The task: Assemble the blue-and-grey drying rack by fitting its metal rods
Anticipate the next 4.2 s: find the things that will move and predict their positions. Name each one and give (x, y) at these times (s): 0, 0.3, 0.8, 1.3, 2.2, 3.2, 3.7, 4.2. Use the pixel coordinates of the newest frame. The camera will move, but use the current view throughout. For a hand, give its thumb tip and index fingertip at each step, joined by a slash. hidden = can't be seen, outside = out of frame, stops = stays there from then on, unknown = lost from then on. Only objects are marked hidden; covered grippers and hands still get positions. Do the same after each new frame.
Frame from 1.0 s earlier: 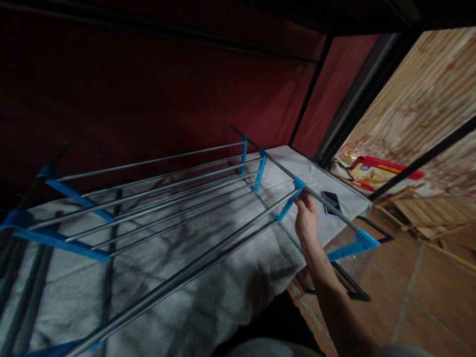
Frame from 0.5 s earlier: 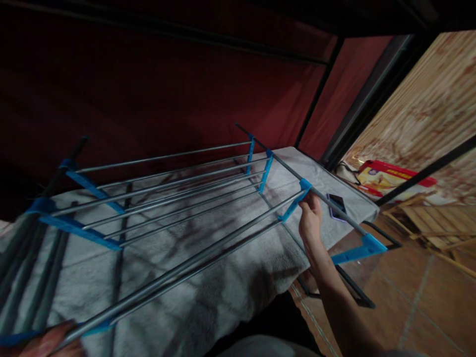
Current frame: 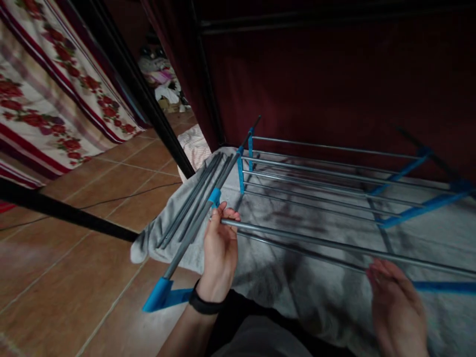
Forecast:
silver metal rod: (327, 243) (328, 244) (328, 240) (328, 236) (325, 231) (322, 227) (333, 229) (337, 232)
left hand: (218, 208)/(226, 205) (220, 209)/(227, 206) (215, 211)/(223, 214) (213, 209)/(214, 199) (220, 208)/(219, 205) (218, 205)/(215, 207) unknown
right hand: (395, 287)/(401, 279) (326, 253)/(323, 239) (313, 236)/(308, 231) (315, 232)/(310, 228) (314, 229)/(311, 225) (325, 233)/(322, 222) (380, 245)/(368, 238) (444, 277)/(442, 264)

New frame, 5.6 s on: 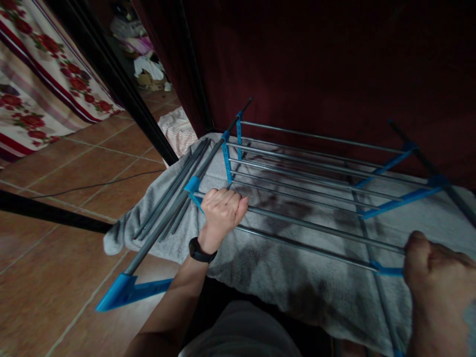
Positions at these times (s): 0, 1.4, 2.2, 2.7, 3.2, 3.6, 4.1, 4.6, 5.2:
blue-and-grey drying rack frame: (294, 196) (291, 198) (294, 201) (293, 203) (298, 201) (300, 198) stops
silver metal rod: (316, 227) (317, 228) (321, 226) (320, 227) (314, 224) (307, 222) stops
left hand: (244, 198)/(237, 211) (254, 211)/(252, 204) (255, 210)/(252, 203) (254, 209)/(250, 203) (256, 211)/(249, 205) (254, 209)/(247, 206) (255, 211)/(247, 208) (251, 211)/(253, 200) (255, 210)/(246, 204)

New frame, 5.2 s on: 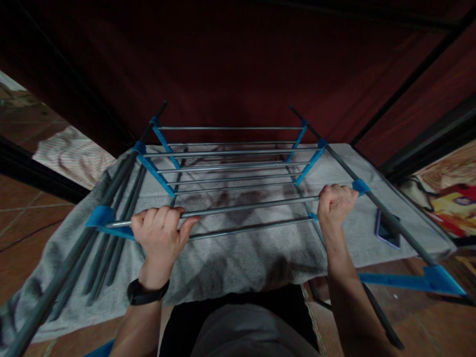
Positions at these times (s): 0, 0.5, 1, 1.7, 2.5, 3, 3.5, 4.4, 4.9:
silver metal rod: (244, 206) (243, 207) (243, 208) (243, 207) (242, 207) (250, 206) (252, 207) (257, 208) (263, 203)
left hand: (193, 217)/(183, 215) (194, 217)/(183, 215) (194, 217)/(184, 216) (192, 219)/(184, 212) (188, 217)/(183, 211) (181, 220)/(170, 212) (182, 221)/(172, 210) (166, 249)/(163, 227) unknown
right hand: (325, 190)/(321, 202) (324, 188)/(323, 203) (323, 188)/(324, 202) (327, 202)/(328, 190) (324, 198)/(324, 194) (322, 201)/(325, 196) (319, 204)/(325, 197) (310, 207)/(314, 194) (308, 205)/(313, 194)

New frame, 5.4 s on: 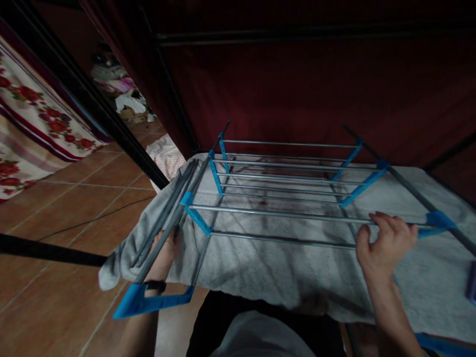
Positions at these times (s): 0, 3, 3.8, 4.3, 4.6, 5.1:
silver metal rod: hidden (276, 270) (299, 291) (281, 270) (273, 256) (275, 252)
right hand: (362, 229)/(369, 216) (359, 226)/(353, 210) (364, 250)/(373, 230) (336, 271)/(334, 257) (356, 266)/(351, 256) (351, 259)/(350, 259)

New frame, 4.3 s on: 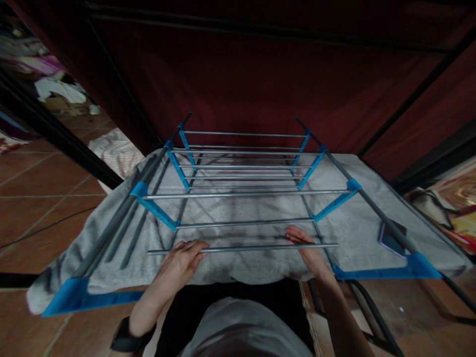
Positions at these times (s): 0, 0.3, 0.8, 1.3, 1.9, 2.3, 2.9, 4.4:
silver metal rod: (245, 249) (239, 238) (242, 236) (251, 235) stops
left hand: (204, 253)/(208, 251) (201, 244)/(205, 240) (207, 241)/(210, 238) (216, 240)/(220, 237) (217, 240)/(218, 237) (216, 240)/(218, 234) (214, 241)/(219, 237) (215, 243)/(222, 237)
right hand: (292, 241)/(291, 230) (307, 234)/(304, 227) (304, 230)/(304, 230) (311, 232)/(311, 232) (308, 232)/(308, 230) stops

